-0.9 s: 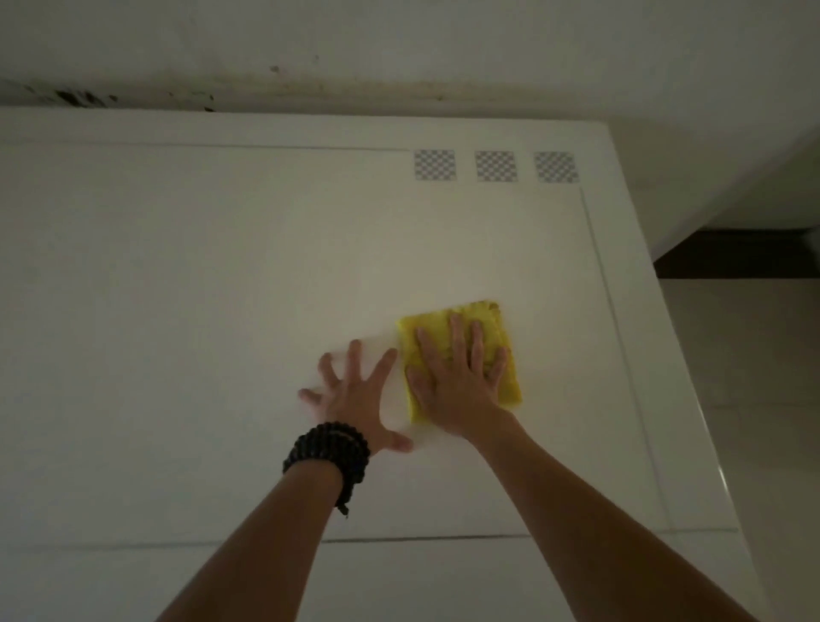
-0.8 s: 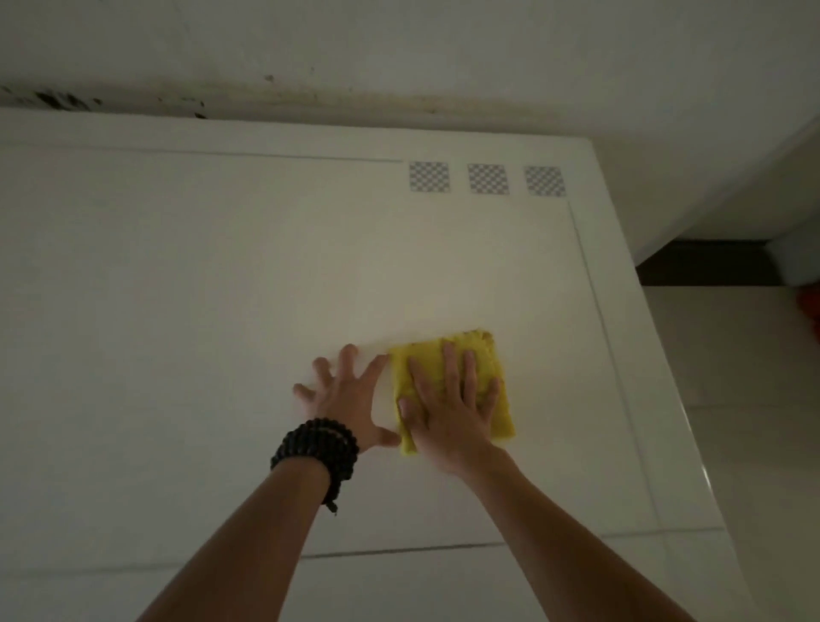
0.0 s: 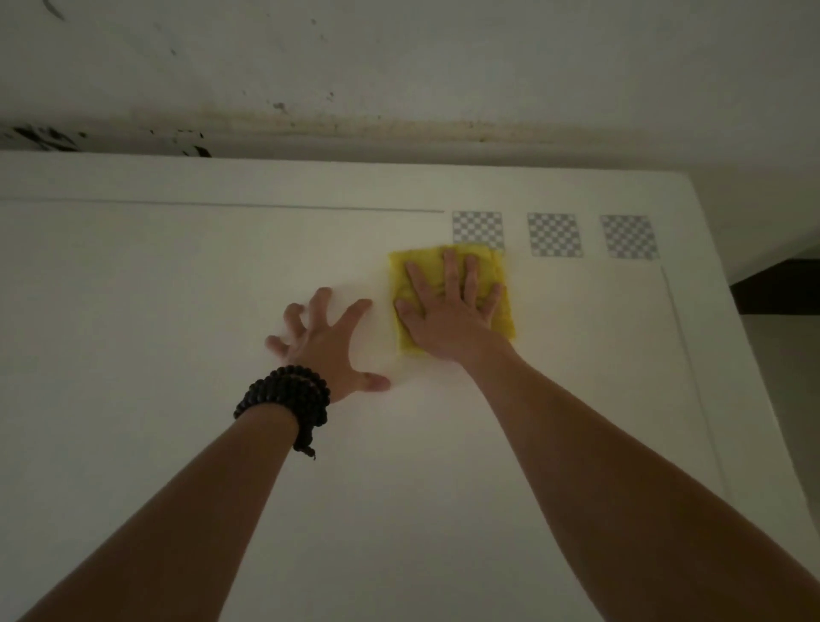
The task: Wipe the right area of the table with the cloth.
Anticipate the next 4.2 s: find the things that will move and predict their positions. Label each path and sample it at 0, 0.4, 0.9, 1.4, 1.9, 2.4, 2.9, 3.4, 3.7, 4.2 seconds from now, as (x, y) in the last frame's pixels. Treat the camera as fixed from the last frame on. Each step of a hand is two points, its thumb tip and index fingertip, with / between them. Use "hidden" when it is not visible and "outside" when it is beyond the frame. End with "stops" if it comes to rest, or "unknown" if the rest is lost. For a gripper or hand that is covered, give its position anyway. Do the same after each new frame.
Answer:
yellow cloth: (452, 298) (428, 348) (386, 294) (302, 465) (270, 405) (199, 397) (62, 437) outside outside outside
left hand: (388, 386)/(367, 304) (362, 392)/(340, 295) (337, 387)/(309, 309) (188, 519)/(183, 408) (146, 482)/(140, 375) (100, 425)/(97, 352) outside outside outside outside
right hand: (399, 299)/(412, 262) (375, 361)/(386, 314) (334, 305)/(345, 265) (241, 479)/(260, 419) (209, 410)/(237, 359) (135, 412)/(165, 359) outside/(27, 400) outside outside outside

